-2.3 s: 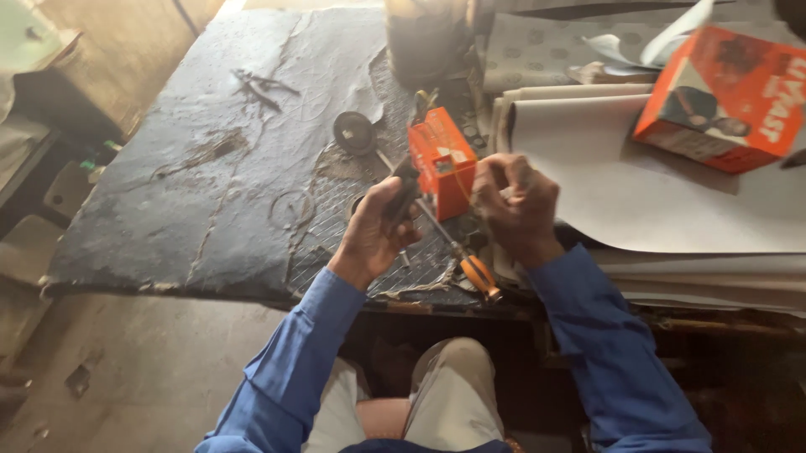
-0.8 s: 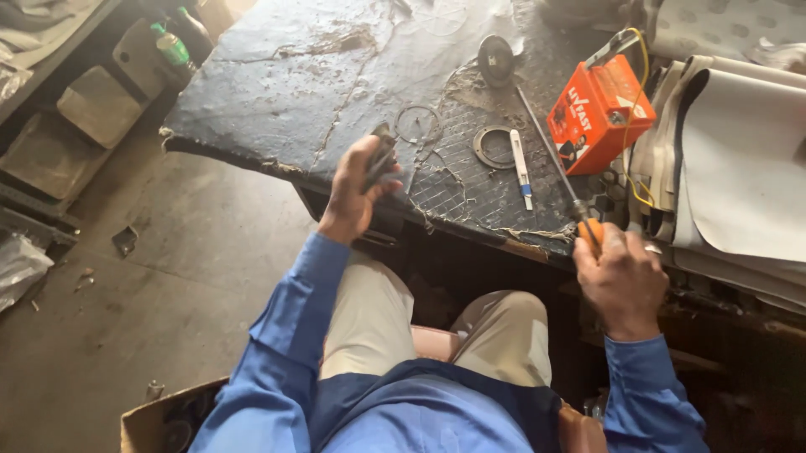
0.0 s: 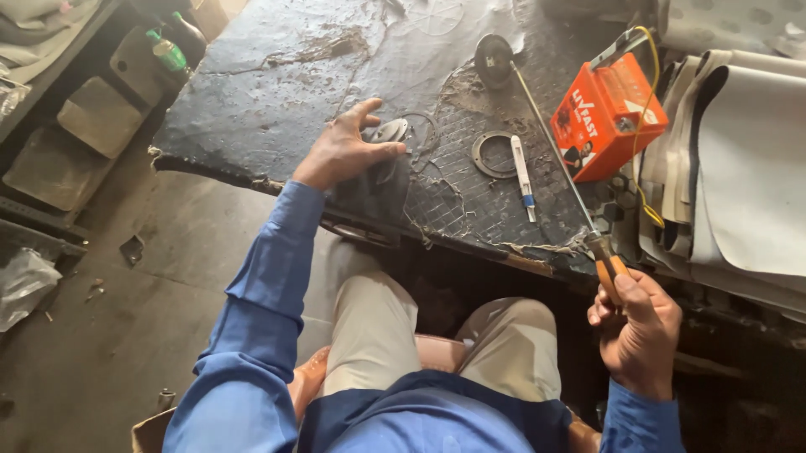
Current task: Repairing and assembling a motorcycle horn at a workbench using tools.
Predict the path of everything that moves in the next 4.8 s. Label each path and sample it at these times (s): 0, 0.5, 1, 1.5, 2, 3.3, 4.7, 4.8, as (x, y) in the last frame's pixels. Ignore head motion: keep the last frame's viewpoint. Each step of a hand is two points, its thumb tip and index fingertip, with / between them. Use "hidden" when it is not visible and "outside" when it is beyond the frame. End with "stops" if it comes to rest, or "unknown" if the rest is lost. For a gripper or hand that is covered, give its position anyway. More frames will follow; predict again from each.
black horn body with bracket: (388, 141) (388, 142) (383, 150) (364, 152) (308, 265) (318, 281) stops
long orange-handled screwdriver: (582, 209) (582, 202) (575, 220) (554, 236) (470, 332) (470, 348) (465, 351) (472, 354)
round grey horn diaphragm disc: (392, 130) (381, 127) (343, 122) (343, 122) (343, 122) hidden hidden hidden
left hand: (403, 150)/(373, 96) (391, 151)/(369, 90) (381, 136)/(344, 96) (394, 186)/(371, 121) (262, 245)/(316, 223) (293, 263)/(334, 245) (304, 265)/(342, 250) (306, 265)/(344, 250)
right hand: (622, 278)/(608, 270) (633, 285)/(615, 273) (612, 305)/(585, 276) (585, 331)/(571, 303) (537, 399)/(531, 360) (534, 418)/(524, 377) (542, 407)/(520, 396) (539, 412)/(524, 386)

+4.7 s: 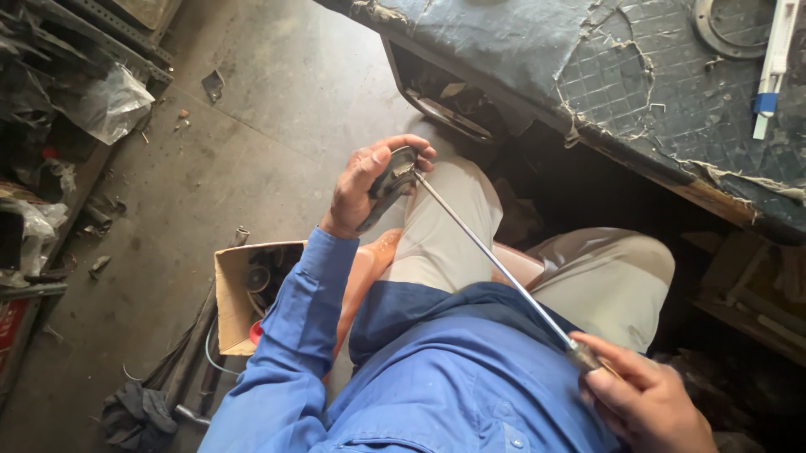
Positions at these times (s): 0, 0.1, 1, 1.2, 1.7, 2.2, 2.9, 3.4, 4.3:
black horn body with bracket: (394, 177) (396, 178) (405, 190) (418, 191) (430, 208) (425, 211) (423, 198) stops
long orange-handled screwdriver: (523, 289) (529, 295) (536, 314) (536, 313) (547, 332) (542, 317) (550, 303) (557, 305) (559, 302)
left hand: (382, 150)/(425, 144) (384, 151)/(426, 144) (395, 161)/(435, 159) (405, 166)/(444, 161) (424, 181)/(460, 181) (433, 184)/(459, 189) (415, 170)/(452, 172) stops
right hand: (604, 371)/(574, 350) (596, 374)/(581, 341) (606, 388)/(590, 354) (600, 390)/(573, 367) (598, 380)/(578, 370) (578, 384)/(575, 351) (652, 385)/(642, 356) (647, 380)/(656, 360) (648, 382)/(651, 355)

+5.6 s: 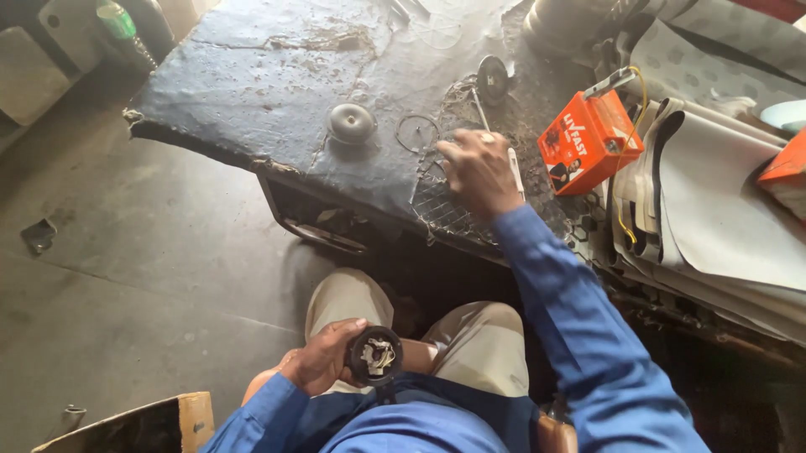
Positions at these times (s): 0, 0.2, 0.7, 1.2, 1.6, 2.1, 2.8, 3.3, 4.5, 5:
black horn body with bracket: (375, 355) (373, 348) (372, 340) (371, 321) (382, 330) (396, 337) stops
thin black gasket ring: (418, 133) (418, 133) (440, 125) (439, 229) (383, 328) (396, 337) stops
left hand: (361, 320)/(380, 334) (356, 318)/(380, 328) (353, 308)/(382, 322) (341, 301)/(371, 300) (351, 304)/(387, 307) (377, 336)/(394, 309) (380, 344)/(396, 313) (380, 335)/(399, 318) (373, 329)/(394, 315) (372, 327)/(391, 312)
right hand: (449, 159)/(446, 147) (439, 149)/(430, 138) (437, 148)/(433, 147) (430, 253)/(429, 247) (404, 357)/(402, 347) (421, 330)/(418, 323) (418, 328)/(418, 318) (416, 326)/(415, 319) (424, 330)/(417, 329) (424, 328)/(418, 327)

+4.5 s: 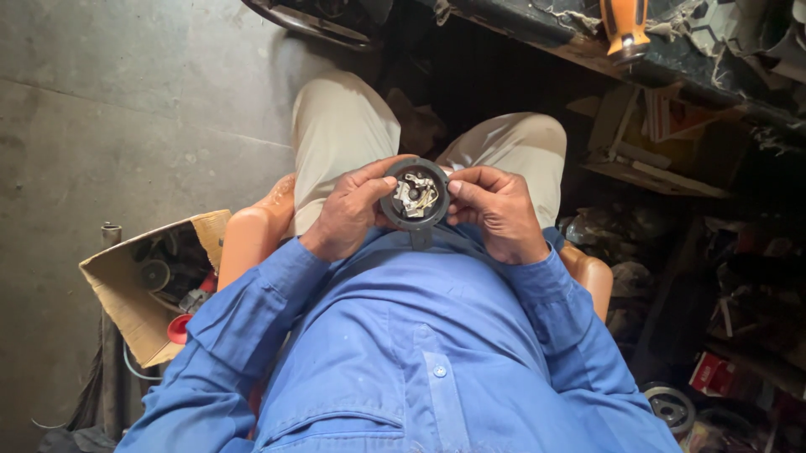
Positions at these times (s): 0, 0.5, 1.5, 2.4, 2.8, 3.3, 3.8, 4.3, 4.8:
black horn body with bracket: (414, 194) (416, 192) (395, 172) (396, 154) (396, 145) (389, 150) (396, 161) (394, 166) (401, 166)
round grey horn diaphragm disc: hidden hidden hidden outside outside (430, 146) (433, 162) (420, 172) (487, 205)
left hand: (390, 181)/(418, 163) (388, 178)/(414, 158) (360, 154)/(396, 143) (357, 127)/(400, 124) (345, 124)/(390, 120) (345, 125)/(394, 121) (353, 133)/(398, 127) stops
right hand: (457, 183)/(448, 181) (457, 180)/(449, 179) (466, 120)/(463, 110) outside unknown

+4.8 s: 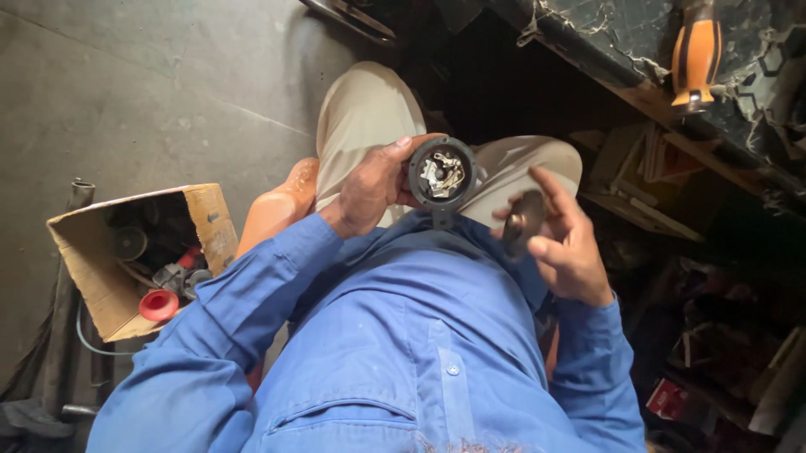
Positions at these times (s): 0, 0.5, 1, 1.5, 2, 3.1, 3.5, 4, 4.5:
black horn body with bracket: (442, 174) (447, 178) (446, 177) (448, 174) (448, 172) (449, 194) stops
round grey horn diaphragm disc: (523, 225) (504, 230) (498, 251) (489, 256) (498, 260) (469, 196) (460, 193) (455, 195) (451, 191)
left hand: (403, 137)/(446, 141) (408, 141)/(451, 145) (408, 139)/(451, 145) (413, 137)/(456, 145) (413, 135)/(452, 141) (420, 162)/(456, 160) (420, 169)/(456, 161) (420, 172)/(458, 163) (429, 174)/(453, 160)
right hand: (524, 239)/(536, 164) (538, 230)/(522, 224) (536, 240)/(521, 213) (516, 253)/(500, 221) (521, 262)/(507, 222) (495, 206)/(494, 166) (482, 205)/(488, 165) (477, 207)/(484, 169) (469, 205)/(478, 169)

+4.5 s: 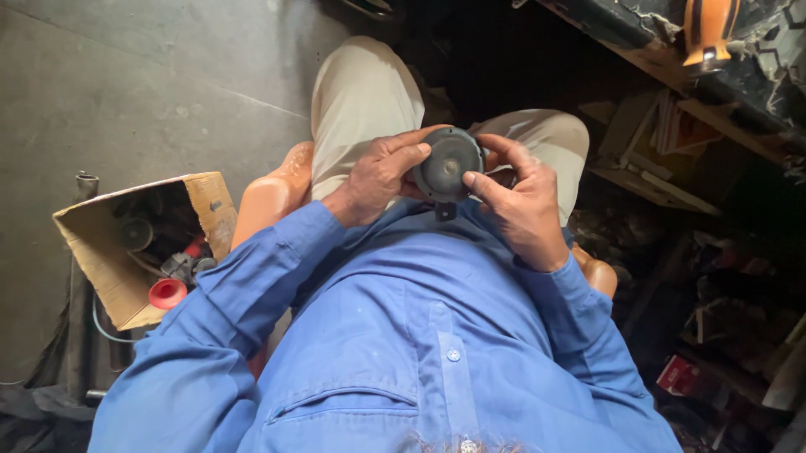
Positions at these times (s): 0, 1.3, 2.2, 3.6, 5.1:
black horn body with bracket: (446, 169) (445, 172) (444, 172) (419, 141) (412, 133)
round grey horn diaphragm disc: (448, 164) (448, 169) (446, 170) (422, 133) (413, 127)
left hand: (424, 147)/(450, 132) (418, 135)/(455, 130) (410, 140)/(477, 136) (381, 98)/(434, 96) (368, 88)/(433, 91)
right hand: (468, 177)/(476, 139) (444, 211)/(480, 126) (435, 213)/(476, 127) outside outside

